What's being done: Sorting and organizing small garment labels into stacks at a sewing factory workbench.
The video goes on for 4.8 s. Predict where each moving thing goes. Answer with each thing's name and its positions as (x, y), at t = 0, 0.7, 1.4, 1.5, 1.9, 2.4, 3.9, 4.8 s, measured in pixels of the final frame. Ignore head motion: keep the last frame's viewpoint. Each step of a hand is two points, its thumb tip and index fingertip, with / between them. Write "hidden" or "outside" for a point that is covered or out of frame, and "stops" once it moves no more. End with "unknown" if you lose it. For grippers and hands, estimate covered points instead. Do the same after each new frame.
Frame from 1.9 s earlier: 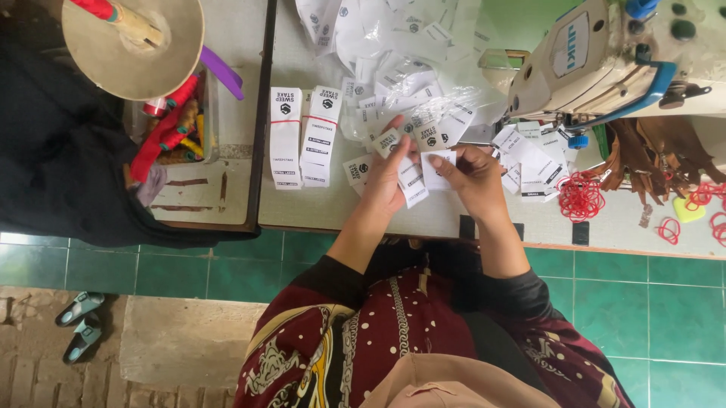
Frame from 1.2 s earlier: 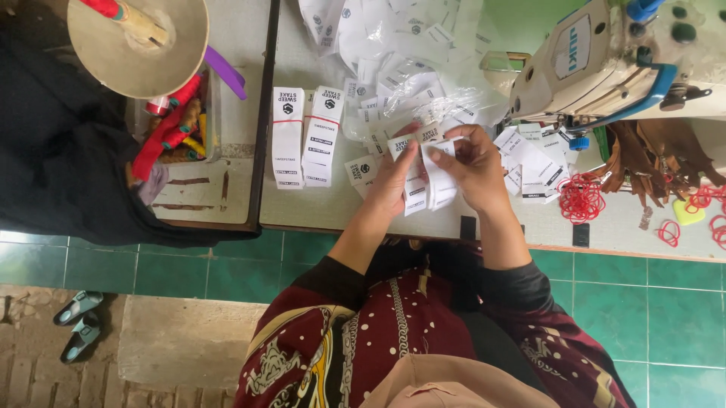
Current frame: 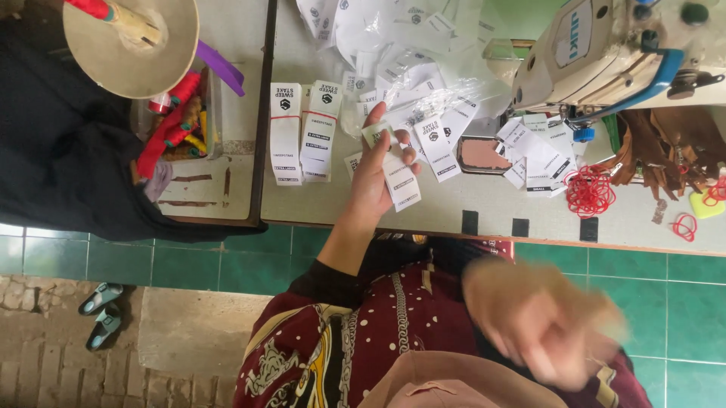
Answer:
stack of white garment labels: (394, 168) (386, 178) (381, 180) (382, 181) (399, 181) (393, 182) (382, 183) (400, 184)
white printed garment label: (437, 147) (437, 147) (437, 147) (430, 154) (433, 163) (445, 153) hidden hidden
white printed garment label: hidden hidden hidden hidden hidden (417, 153) (417, 153) (439, 149)
left hand: (385, 134)/(382, 108) (369, 136)/(370, 110) (381, 146)/(369, 123) (392, 147)/(374, 124) (419, 149)/(404, 129) (410, 146)/(395, 134) (379, 158)/(375, 135) (409, 141)/(409, 138)
right hand: (576, 322)/(585, 340) (500, 267)/(523, 247) (434, 141)/(444, 133) (438, 138)/(442, 135) (429, 146)/(435, 141) (452, 140)/(457, 142) (413, 151)/(429, 140) (443, 138)/(441, 122)

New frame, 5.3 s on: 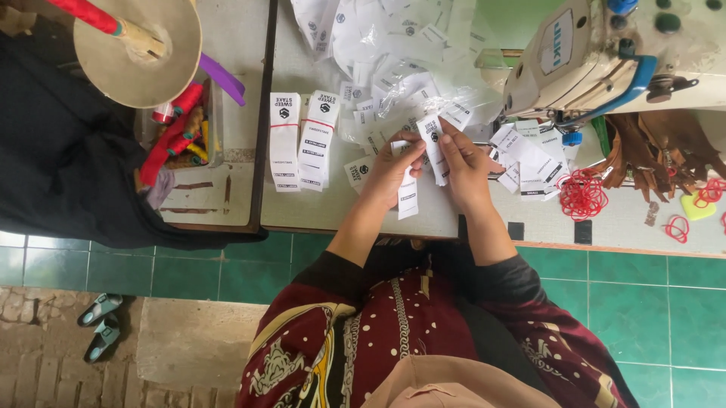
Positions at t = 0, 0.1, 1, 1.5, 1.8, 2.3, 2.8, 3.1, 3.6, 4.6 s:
stack of white garment labels: (406, 184) (405, 184) (405, 184) (407, 183) (404, 177) (395, 161) (394, 163) (351, 150) (349, 166) (382, 174)
white printed garment label: (360, 173) (360, 173) (360, 173) (360, 173) (360, 173) (360, 173) (360, 173) (360, 173) (375, 165) (408, 148)
left hand: (426, 143)/(421, 144) (425, 143)/(419, 144) (423, 144)/(418, 146) (415, 134)/(412, 135) (390, 124)/(408, 123) (388, 130)/(397, 116) (385, 128)/(372, 108) (316, 110)/(318, 98) (329, 119)/(332, 107) (402, 140)/(386, 117)
right hand: (445, 134)/(438, 121) (444, 131)/(435, 118) (420, 160)/(425, 132) (463, 139)/(468, 124) (442, 149)/(455, 117) (391, 180)/(402, 133) (410, 157)/(403, 153) (414, 156)/(408, 148) (374, 176)/(371, 159) (411, 121)/(413, 119)

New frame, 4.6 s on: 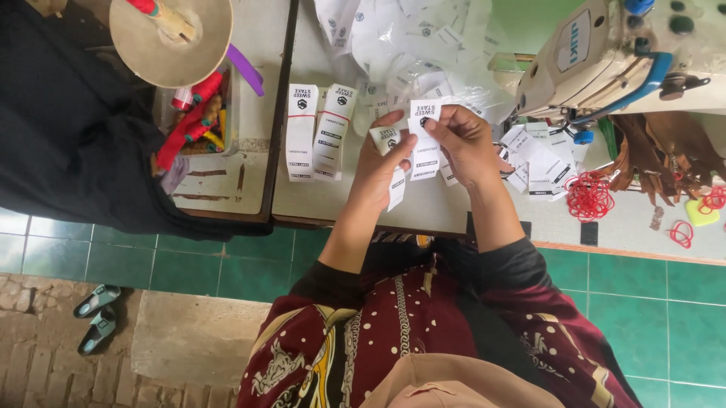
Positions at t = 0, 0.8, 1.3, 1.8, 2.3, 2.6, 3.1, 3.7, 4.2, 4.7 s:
stack of white garment labels: (392, 170) (400, 165) (395, 173) (379, 152) (364, 163) (365, 162) (355, 160) (393, 170) (419, 185) (417, 183)
white printed garment label: hidden hidden hidden hidden hidden hidden (429, 106) (452, 126) (461, 116) (466, 119)
left hand: (414, 137)/(399, 115) (431, 164)/(417, 128) (400, 129)/(401, 117) (363, 122)/(356, 101) (350, 117)/(347, 108) (351, 117)/(349, 108) (336, 116)/(332, 105) (385, 131)/(385, 121) (433, 148)/(434, 139) (429, 147)/(428, 138)
right hand: (423, 119)/(425, 117) (439, 118)/(437, 108) (429, 118)/(427, 121) (417, 128)/(409, 118) (403, 182)/(389, 169) (399, 177)/(377, 167) (424, 101)/(433, 95) (453, 127)/(459, 116) (458, 127)/(472, 100) (471, 116)/(475, 109)

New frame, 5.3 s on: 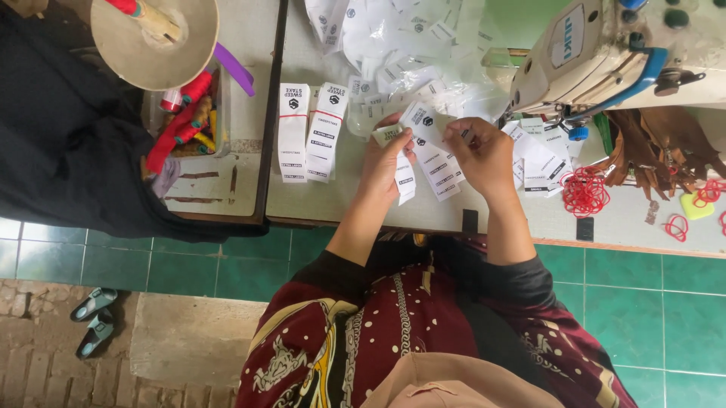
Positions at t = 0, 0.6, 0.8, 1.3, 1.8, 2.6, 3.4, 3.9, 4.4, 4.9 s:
stack of white garment labels: (399, 168) (391, 150) (398, 143) (395, 141) (396, 148) (398, 156) (398, 155) (405, 160) stops
white printed garment label: hidden hidden hidden (455, 140) (455, 140) (455, 140) (461, 139) (451, 133) (436, 142) (440, 145)
left hand: (411, 128)/(400, 117) (377, 107)/(381, 94) (387, 104)/(389, 88) (389, 109)/(379, 93) (397, 116)/(390, 95) (399, 124)/(398, 108) (403, 125)/(401, 107) (425, 132)/(418, 120) stops
right hand: (452, 133)/(453, 133) (435, 159)/(445, 118) (432, 142)/(444, 114) (403, 175)/(410, 139) (458, 137)/(470, 122) (453, 143)/(462, 125) (454, 142)/(458, 134) (461, 120)/(457, 117) (430, 145)/(435, 117) (433, 146)/(439, 108)

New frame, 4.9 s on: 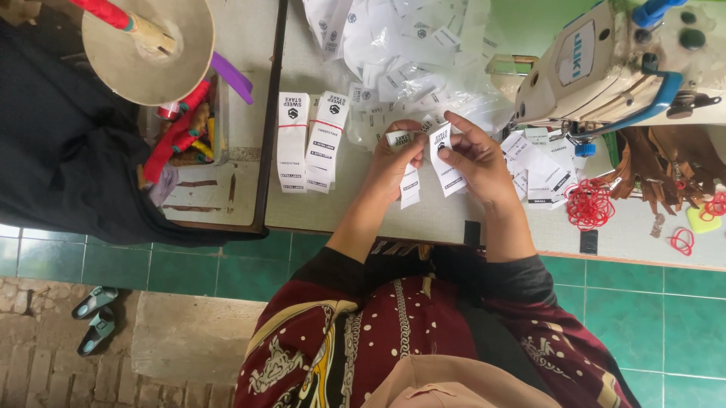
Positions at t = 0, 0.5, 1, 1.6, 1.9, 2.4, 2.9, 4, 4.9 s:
stack of white garment labels: (407, 171) (406, 172) (406, 170) (402, 160) (409, 170) (409, 172) (408, 172) (405, 168) (399, 152)
white printed garment label: (446, 159) (439, 164) (438, 160) (419, 165) (439, 159) (440, 162) (438, 162) hidden hidden
left hand: (426, 139)/(420, 130) (423, 141)/(417, 130) (415, 132)/(415, 125) (402, 121)/(412, 109) (421, 134)/(423, 122) (425, 140)/(420, 125) (426, 140)/(421, 124) (405, 124)/(415, 109) (394, 121)/(383, 102)
right hand: (437, 156)/(444, 117) (434, 160)/(435, 132) (438, 154)/(438, 148) (427, 151)/(428, 146) (437, 155)/(442, 134) (436, 158)/(445, 126) (436, 156)/(442, 129) (410, 141)/(407, 140) (402, 177)/(418, 148)

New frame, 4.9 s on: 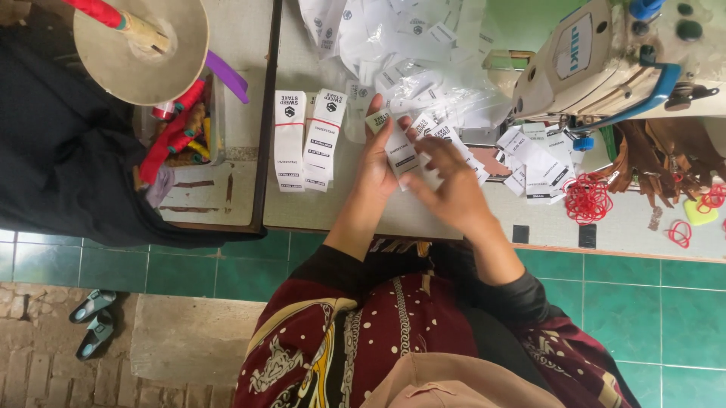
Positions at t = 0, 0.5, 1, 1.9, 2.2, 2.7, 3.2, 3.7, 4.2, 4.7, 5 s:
stack of white garment labels: (397, 150) (397, 159) (399, 159) (404, 161) (404, 160) (400, 148) (400, 160) (403, 165) stops
white printed garment label: (456, 150) (456, 150) (459, 147) (420, 176) hidden hidden hidden hidden hidden hidden hidden
white printed garment label: hidden hidden hidden hidden (467, 163) (467, 163) (450, 151) (448, 147) (445, 139) stops
left hand: (391, 118)/(380, 99) (392, 120)/(390, 99) (392, 119)/(392, 103) (391, 113)/(402, 103) (392, 117)/(402, 104) (394, 115)/(383, 96) (378, 114)/(392, 107) (414, 125)/(411, 116) (433, 143)/(423, 126) stops
right hand: (400, 175)/(417, 145) (443, 152)/(457, 132) (452, 137)/(453, 133) (433, 139)/(440, 132) (403, 138)/(413, 117) (403, 172)/(414, 149) (442, 153)/(458, 139) (452, 130)/(457, 129) (462, 123)/(457, 121) (456, 132)/(457, 124) (458, 135)/(447, 132)

